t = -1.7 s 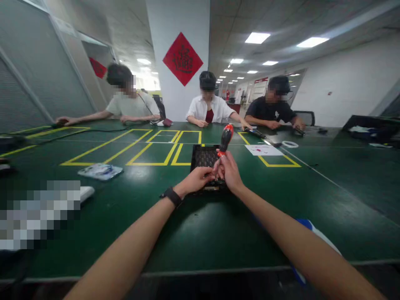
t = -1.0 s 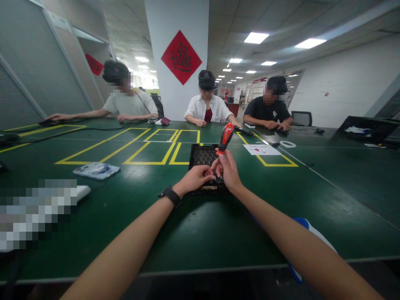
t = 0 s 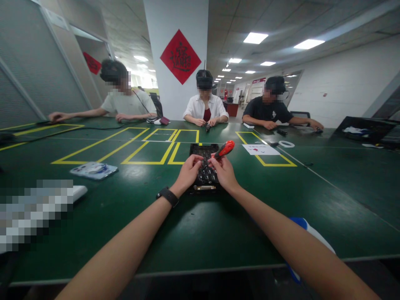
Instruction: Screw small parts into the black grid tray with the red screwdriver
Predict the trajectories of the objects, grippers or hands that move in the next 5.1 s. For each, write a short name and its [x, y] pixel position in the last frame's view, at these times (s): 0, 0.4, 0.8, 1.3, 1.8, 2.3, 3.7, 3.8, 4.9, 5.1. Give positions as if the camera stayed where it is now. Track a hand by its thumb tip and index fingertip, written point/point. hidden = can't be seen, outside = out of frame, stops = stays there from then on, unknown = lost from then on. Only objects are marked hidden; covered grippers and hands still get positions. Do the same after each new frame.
red and black screwdriver: [220, 153] [221, 154] [232, 153] [232, 153] [227, 154] [224, 155] [226, 151] stops
left hand: [200, 162]/[204, 160] [199, 166]/[202, 164] [204, 171]/[205, 169] [204, 170]/[206, 168] [203, 170]/[206, 169] [202, 168]/[206, 169] [214, 170]/[214, 184] [213, 168]/[214, 184] [219, 178]/[215, 180] [219, 180]/[214, 181]
right hand: [214, 158]/[213, 155] [215, 159]/[214, 155] [226, 155]/[224, 153] [227, 155]/[224, 153] [221, 158]/[220, 154] [217, 161]/[214, 155] [224, 157]/[220, 157] [225, 156]/[221, 157] [226, 157]/[221, 153] [224, 156]/[220, 153]

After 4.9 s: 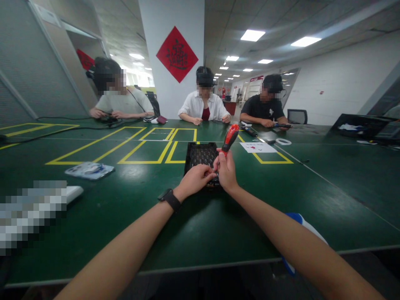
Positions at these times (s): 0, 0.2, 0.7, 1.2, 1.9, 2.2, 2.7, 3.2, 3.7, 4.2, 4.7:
red and black screwdriver: [226, 148] [224, 148] [223, 147] [221, 148] [222, 147] [221, 147] [220, 147] [219, 147] [216, 147] [217, 148] [220, 148]

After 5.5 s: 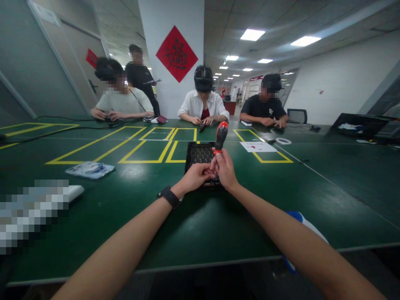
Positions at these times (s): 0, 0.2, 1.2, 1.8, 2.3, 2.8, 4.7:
red and black screwdriver: [219, 147] [219, 146] [220, 147] [223, 147] [170, 150] [179, 157] [182, 159]
black grid tray: [202, 163] [202, 163] [202, 163] [202, 163] [202, 163] [202, 163] [298, 176]
small brass metal part: hidden hidden hidden hidden [202, 184] [202, 184] [329, 201]
left hand: [217, 177]/[215, 177] [217, 177]/[213, 175] [216, 176]/[213, 173] [215, 166]/[214, 169] [170, 156]/[171, 162] [177, 166]/[177, 169] [181, 162]/[178, 169]
right hand: [219, 154]/[214, 151] [218, 154]/[215, 151] [219, 154]/[215, 151] [220, 154]/[216, 148] [237, 148]/[236, 157] [231, 160]/[236, 163] [312, 166]/[315, 165]

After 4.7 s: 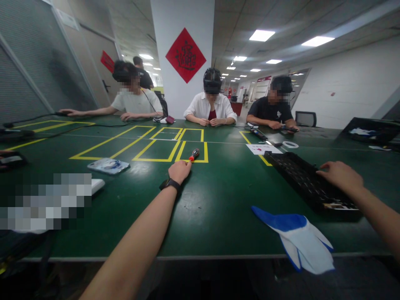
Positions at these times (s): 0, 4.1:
right hand: [319, 172]/[322, 170] [338, 201]/[334, 199]

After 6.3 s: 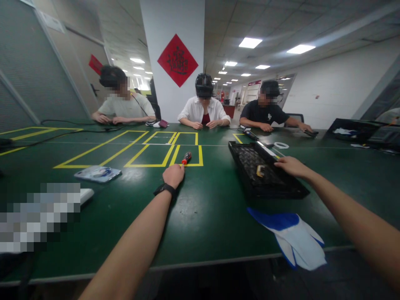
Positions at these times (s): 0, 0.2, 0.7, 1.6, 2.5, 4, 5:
red and black screwdriver: [184, 163] [183, 160] [186, 152] [234, 172] stops
black grid tray: [254, 176] [224, 172] [205, 175] stops
small brass metal part: [252, 178] [222, 175] [205, 175] [206, 175] [202, 170] [198, 190] [198, 191]
left hand: [185, 166]/[180, 171] [183, 164]/[180, 171] [184, 159]/[182, 167] [188, 166]/[189, 159] stops

